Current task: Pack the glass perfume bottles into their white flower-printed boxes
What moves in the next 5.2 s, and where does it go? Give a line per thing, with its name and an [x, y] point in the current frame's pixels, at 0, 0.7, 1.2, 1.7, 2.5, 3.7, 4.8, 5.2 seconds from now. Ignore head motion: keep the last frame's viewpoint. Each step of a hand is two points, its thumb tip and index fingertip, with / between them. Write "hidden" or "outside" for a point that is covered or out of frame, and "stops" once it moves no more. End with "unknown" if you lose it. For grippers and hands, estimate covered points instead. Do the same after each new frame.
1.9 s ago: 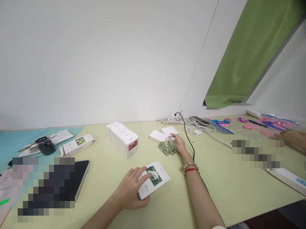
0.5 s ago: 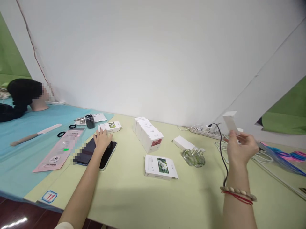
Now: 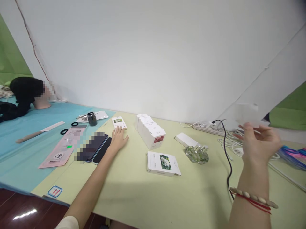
white cardboard insert: [247, 114] [153, 126] [145, 133] [146, 151] [146, 150] [145, 149] [147, 154] [160, 146]
left hand: [127, 136]/[126, 129] [142, 125]/[137, 117] [136, 133]/[137, 126] [149, 151]/[146, 137] unknown
right hand: [244, 124]/[254, 126] [170, 142]/[160, 142] [155, 137]/[159, 125] [145, 149]/[152, 134] [148, 145]/[153, 134] [145, 151]/[148, 140] [143, 155]/[150, 135] [162, 145]/[156, 136]

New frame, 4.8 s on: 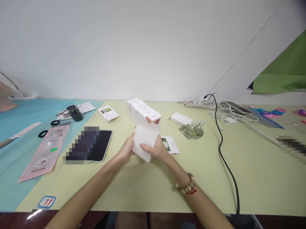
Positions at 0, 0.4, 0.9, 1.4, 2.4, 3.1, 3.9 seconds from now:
white flower-printed box: [169, 145] [169, 145] [155, 140] [151, 154] [152, 137] [150, 145] [146, 145]
white cardboard insert: [145, 141] [158, 131] [183, 123] [180, 124] [181, 120] [164, 117] [152, 124]
left hand: [139, 133]/[144, 132] [140, 132]/[144, 132] [151, 143]/[147, 134] [143, 133]/[144, 143] [145, 133]/[144, 135] [143, 148]/[146, 133] [149, 143]/[135, 131]
right hand: [141, 144]/[146, 121] [161, 130]/[153, 120] [196, 119]/[184, 112] [187, 118]/[181, 111] [190, 115]/[184, 113] [175, 118]/[175, 110] [164, 127]/[168, 112]

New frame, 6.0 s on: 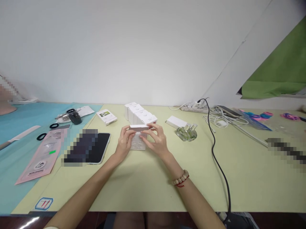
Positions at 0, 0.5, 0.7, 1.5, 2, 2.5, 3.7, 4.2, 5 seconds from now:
white flower-printed box: [138, 139] [139, 140] [139, 140] [136, 141] [137, 142] hidden [120, 138] [136, 144] [144, 152]
glass perfume bottle: [193, 134] [193, 134] [193, 134] [193, 134] [193, 134] [193, 134] [194, 132] [203, 134] [150, 135]
right hand: [143, 137]/[142, 132] [143, 136]/[143, 134] [142, 137]/[143, 134] [143, 136]/[141, 130] [147, 133]/[150, 124] [175, 127]/[180, 119] [196, 127]/[194, 128] [215, 133]/[218, 131] [162, 132]/[171, 115]

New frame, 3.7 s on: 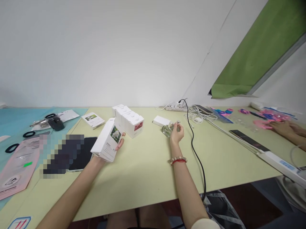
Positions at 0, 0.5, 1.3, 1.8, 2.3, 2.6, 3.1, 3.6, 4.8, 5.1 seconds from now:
white flower-printed box: [108, 140] [124, 145] [132, 151] [132, 148] [129, 148] [129, 148] [128, 144] stops
glass perfume bottle: [176, 128] [182, 129] [134, 132] [130, 131] [125, 137] hidden hidden hidden hidden hidden
left hand: [109, 129]/[120, 129] [122, 134]/[118, 133] [132, 144]/[129, 134] [136, 147]/[125, 133] [132, 142]/[129, 135] [132, 143]/[128, 137] [130, 143]/[122, 136] [128, 140]/[119, 134] [122, 135]/[124, 135] [123, 136]/[125, 135]
right hand: [177, 124]/[176, 125] [191, 128]/[194, 126] [146, 130]/[154, 114] [140, 131]/[149, 118] [132, 135]/[130, 130] [132, 137]/[133, 140] [135, 134]/[133, 132] [138, 134]/[132, 131] [140, 132]/[137, 131] [133, 136]/[133, 135]

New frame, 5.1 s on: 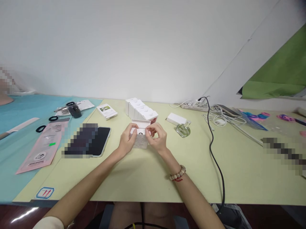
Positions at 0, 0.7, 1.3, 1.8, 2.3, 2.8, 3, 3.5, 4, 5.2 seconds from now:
left hand: [136, 130]/[138, 130] [143, 138]/[141, 135] [141, 135]/[139, 133] [143, 137]/[142, 136] [141, 135]/[141, 133] stops
right hand: [147, 131]/[147, 130] [149, 128]/[146, 125] [147, 130]/[145, 124] [149, 130]/[145, 126] [151, 128]/[147, 126] [154, 129]/[147, 127] [151, 130]/[147, 127] [150, 127]/[146, 124] [149, 128]/[146, 123] [145, 131]/[142, 129]

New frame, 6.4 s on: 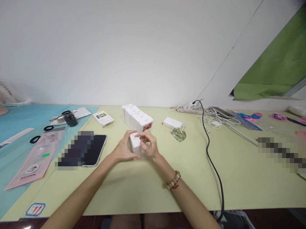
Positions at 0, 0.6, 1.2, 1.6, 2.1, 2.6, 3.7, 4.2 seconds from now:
white flower-printed box: [136, 144] [141, 145] [149, 133] [148, 132] [145, 131] [148, 131] stops
left hand: [141, 155]/[137, 132] [144, 155]/[142, 133] [140, 147]/[143, 138] [140, 146]/[143, 140] [139, 146]/[143, 141] [139, 146]/[143, 140] [139, 146]/[142, 142] [139, 147]/[143, 143]
right hand: [140, 143]/[136, 138] [138, 148]/[139, 133] [144, 134]/[155, 122] [144, 135]/[153, 122] [141, 135]/[142, 124] [143, 136]/[156, 120] [161, 129]/[163, 126] [168, 133]/[169, 128]

